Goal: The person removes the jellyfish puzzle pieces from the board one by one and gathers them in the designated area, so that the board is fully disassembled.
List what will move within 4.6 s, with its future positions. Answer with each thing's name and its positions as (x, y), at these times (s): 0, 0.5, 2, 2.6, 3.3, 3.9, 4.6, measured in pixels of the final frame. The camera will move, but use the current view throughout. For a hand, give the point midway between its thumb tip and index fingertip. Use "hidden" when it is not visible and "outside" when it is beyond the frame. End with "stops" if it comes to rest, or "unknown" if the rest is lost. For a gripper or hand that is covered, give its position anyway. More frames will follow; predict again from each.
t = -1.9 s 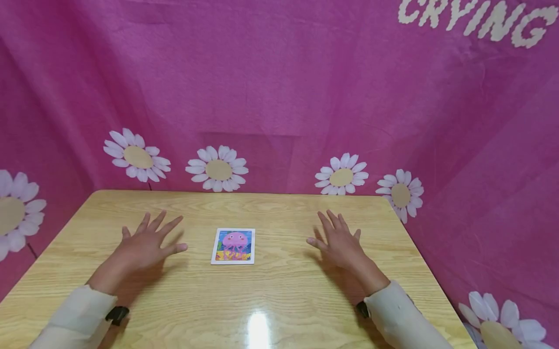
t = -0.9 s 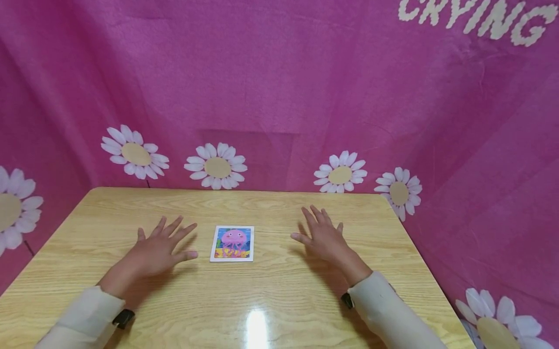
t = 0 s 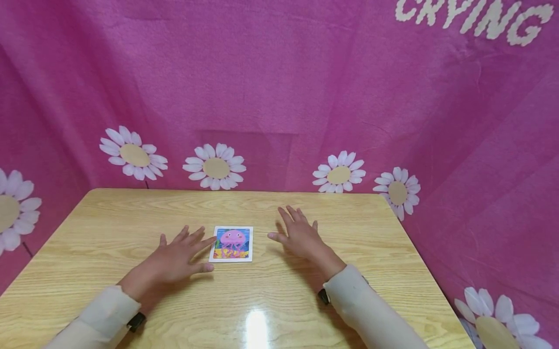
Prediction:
right hand: (278, 218) (265, 221) (235, 229) (233, 230) (233, 231) (234, 230) (233, 225)

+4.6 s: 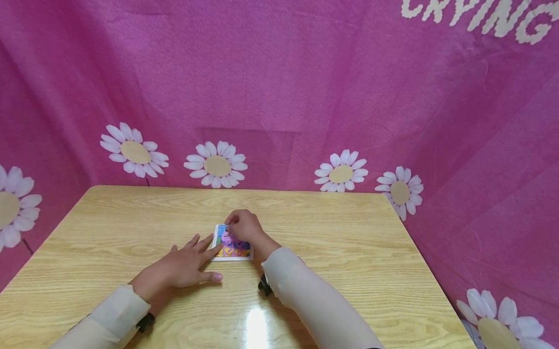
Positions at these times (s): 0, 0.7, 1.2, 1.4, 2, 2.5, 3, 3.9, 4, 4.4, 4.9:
blue and pink corner puzzle piece: (224, 231) (226, 229) (235, 227) (238, 227) (251, 228) (262, 229) stops
right hand: (234, 224) (235, 222) (245, 220) (248, 220) (260, 221) (270, 223) (271, 225) (266, 222) (262, 221) (249, 223) (243, 228)

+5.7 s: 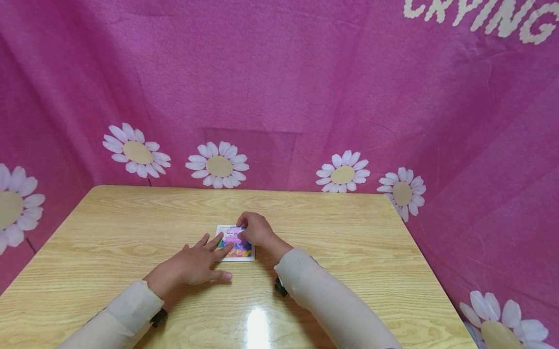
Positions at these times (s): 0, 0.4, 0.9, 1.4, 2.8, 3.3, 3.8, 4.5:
pink puzzle piece with jellyfish eyes: (235, 233) (234, 231) (234, 231) (235, 230) (265, 226) (278, 227) (282, 229) (283, 231)
right hand: (245, 229) (243, 227) (244, 225) (246, 225) (273, 220) (286, 222) (289, 224) (289, 225)

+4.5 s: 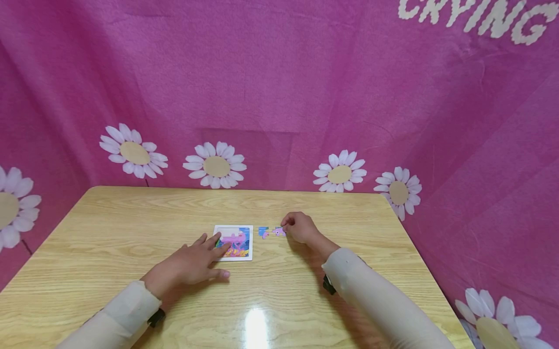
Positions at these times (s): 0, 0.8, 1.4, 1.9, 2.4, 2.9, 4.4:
right hand: (286, 225) (278, 221) (265, 221) (255, 225) (248, 230) (246, 234) (246, 229)

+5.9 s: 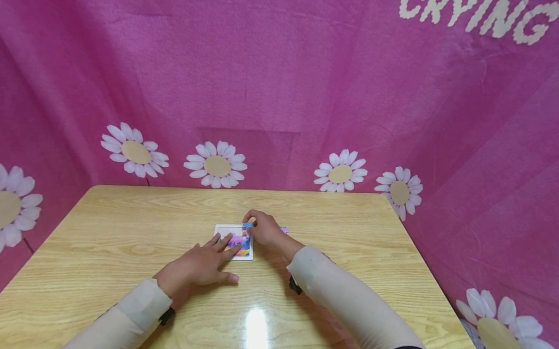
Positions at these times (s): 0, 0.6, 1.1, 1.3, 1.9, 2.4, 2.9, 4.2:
darker blue and pink corner puzzle piece: (247, 228) (259, 227) (270, 227) (273, 227) (285, 226) (293, 228) stops
right hand: (251, 224) (262, 223) (272, 223) (276, 223) (287, 223) (295, 224) stops

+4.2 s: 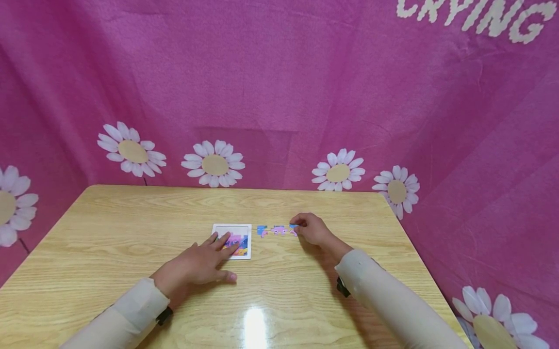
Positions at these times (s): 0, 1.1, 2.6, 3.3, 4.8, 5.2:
right hand: (296, 225) (296, 224) (262, 220) (241, 225) (229, 237) (229, 239)

